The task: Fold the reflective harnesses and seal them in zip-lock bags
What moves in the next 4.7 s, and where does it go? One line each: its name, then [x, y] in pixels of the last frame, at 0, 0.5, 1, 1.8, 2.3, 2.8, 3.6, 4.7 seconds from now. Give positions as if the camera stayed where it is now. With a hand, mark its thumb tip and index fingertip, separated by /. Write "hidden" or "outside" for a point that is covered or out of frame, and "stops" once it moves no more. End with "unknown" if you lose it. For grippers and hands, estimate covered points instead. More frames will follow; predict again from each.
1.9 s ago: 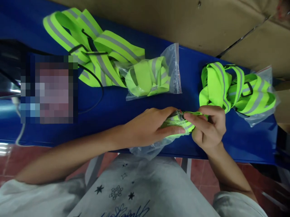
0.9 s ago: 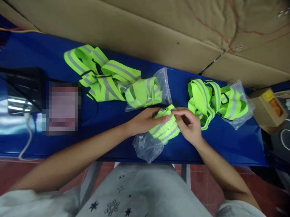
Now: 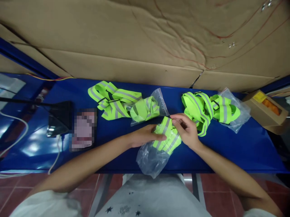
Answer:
folded neon reflective harness: [167, 136] [162, 145] [168, 138] [161, 143] [161, 149] [161, 146] [160, 143] [165, 153]
clear zip-lock bag: [154, 156] [152, 161] [154, 159] [147, 158] [141, 162] [141, 159] [143, 158] [152, 170]
left hand: [169, 139]/[169, 134] [170, 145]/[167, 139] [171, 146]/[170, 135] [168, 142]/[167, 135] [168, 155]/[167, 142] [167, 148]/[168, 138] [163, 135]/[166, 136] [159, 138]/[163, 139]
right hand: [174, 122]/[170, 119] [169, 138]/[165, 135] [174, 128]/[173, 122] [168, 140]/[163, 138] [169, 145]/[160, 137] [168, 144]/[163, 133] [168, 139]/[164, 133] [168, 140]/[163, 139]

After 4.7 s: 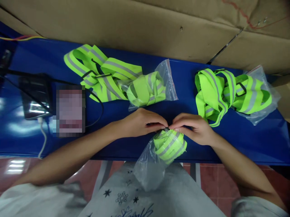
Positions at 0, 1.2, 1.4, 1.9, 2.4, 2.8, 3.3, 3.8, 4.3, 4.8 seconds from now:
folded neon reflective harness: [170, 145] [178, 150] [178, 149] [175, 152] [176, 154] [177, 152] [176, 152] [175, 157] [176, 126] [173, 126]
clear zip-lock bag: [154, 164] [165, 170] [165, 170] [158, 170] [163, 175] [166, 173] [165, 174] [167, 178] [153, 150] [156, 144]
left hand: [164, 128]/[169, 129] [167, 135]/[170, 135] [166, 134]/[169, 134] [165, 133]/[169, 131] [166, 137]/[170, 136] [164, 136]/[168, 137] [164, 135]/[164, 138] [165, 141]/[166, 142] [173, 134]/[175, 118] [181, 129]/[177, 118]
right hand: [175, 131]/[169, 129] [177, 147]/[173, 134] [176, 148]/[172, 134] [172, 147]/[171, 134] [172, 151]/[166, 140] [173, 150]/[167, 136] [173, 153]/[169, 134] [174, 158]/[169, 138] [180, 129]/[185, 112] [178, 123]/[178, 117]

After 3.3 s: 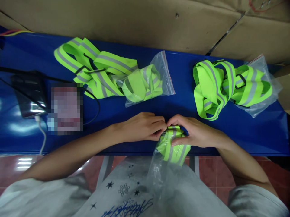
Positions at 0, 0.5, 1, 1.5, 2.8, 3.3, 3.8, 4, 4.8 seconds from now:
folded neon reflective harness: [174, 146] [173, 150] [173, 120] [171, 120] [171, 109] [168, 117] [164, 113] [163, 119] [167, 123]
clear zip-lock bag: [163, 166] [165, 170] [150, 144] [153, 138] [170, 114] [167, 122] [150, 137] [146, 139] [152, 136]
left hand: [161, 130]/[162, 132] [163, 135]/[164, 136] [170, 128]/[172, 112] [179, 123]/[175, 113] [175, 126]/[170, 98] [172, 129]/[178, 106] [172, 120]/[171, 106] [172, 119]/[171, 108] [171, 130]/[171, 120]
right hand: [171, 146]/[167, 128] [172, 152]/[167, 132] [177, 123]/[182, 105] [175, 117]/[175, 111] [172, 122]/[175, 121] [181, 122]/[186, 120] [173, 116]/[173, 102] [172, 119]/[171, 114] [175, 122]/[174, 118]

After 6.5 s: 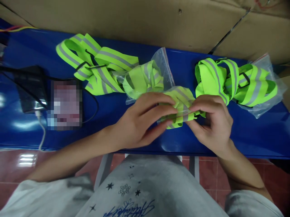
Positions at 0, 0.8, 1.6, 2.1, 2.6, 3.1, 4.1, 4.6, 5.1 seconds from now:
folded neon reflective harness: [179, 107] [169, 103] [174, 105] [180, 99] [179, 111] [169, 102] [166, 112] [184, 92] [166, 120]
clear zip-lock bag: [179, 108] [169, 104] [178, 101] [184, 102] [184, 114] [169, 101] [166, 101] [188, 82] [167, 115]
left hand: [173, 127]/[180, 117] [168, 119]/[168, 114] [173, 113]/[180, 113] [189, 134]/[198, 123] [183, 133]/[202, 106] [189, 125]/[203, 116] [151, 72]/[166, 73] [176, 117]/[173, 115] [168, 98]/[172, 94]
right hand: [184, 118]/[187, 110] [173, 119]/[182, 103] [176, 109]/[180, 93] [184, 105]/[190, 93] [178, 122]/[182, 94] [181, 110]/[185, 96] [176, 118]/[167, 102] [195, 95]/[187, 90] [183, 105]/[180, 104]

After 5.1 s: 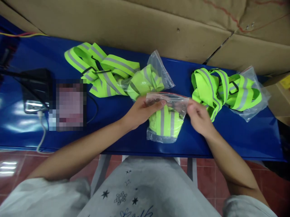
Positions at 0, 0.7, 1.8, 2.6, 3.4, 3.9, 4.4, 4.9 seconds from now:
folded neon reflective harness: [166, 122] [162, 125] [151, 129] [155, 127] [158, 127] [158, 129] [162, 130] [163, 131]
clear zip-lock bag: [166, 117] [162, 122] [154, 125] [155, 123] [158, 123] [158, 124] [162, 126] [162, 127]
left hand: [168, 102]/[171, 98] [162, 95]/[170, 103] [167, 101]/[169, 110] [167, 107]/[167, 108] [166, 103]/[168, 106] [168, 106]/[169, 109] [169, 110]/[169, 110] [169, 108]/[170, 111]
right hand: [181, 108]/[179, 107] [183, 107]/[183, 108] [191, 123]/[189, 115] [178, 118]/[180, 118] [177, 116]/[179, 117] [176, 116]/[178, 116] [174, 113]/[175, 114] [174, 113]/[176, 115]

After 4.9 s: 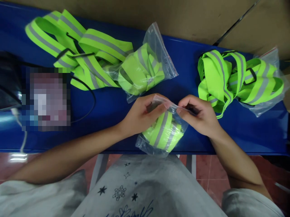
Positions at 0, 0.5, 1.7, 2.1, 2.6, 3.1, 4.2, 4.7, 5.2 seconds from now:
folded neon reflective harness: [163, 131] [165, 131] [171, 91] [172, 91] [167, 103] [147, 33] [152, 26] [152, 26] hidden
clear zip-lock bag: [162, 126] [163, 127] [171, 88] [171, 88] [169, 101] [152, 29] [155, 26] [155, 26] hidden
loose neon reflective harness: [81, 52] [81, 52] [81, 52] [81, 52] [81, 52] [81, 52] [83, 51] [70, 35] hidden
left hand: [172, 104]/[172, 107] [167, 102]/[163, 112] [73, 91]/outside [63, 102]/outside [146, 139]/[153, 128] [132, 120]/[132, 101] [112, 81]/[90, 43] [74, 60]/[51, 25] unknown
right hand: [177, 109]/[179, 111] [175, 111]/[176, 111] [186, 93]/[195, 74] [185, 94]/[194, 74] [181, 107]/[183, 96] [170, 19]/[177, 39] [204, 93]/[224, 69] [205, 93]/[222, 70] [200, 102]/[227, 67]

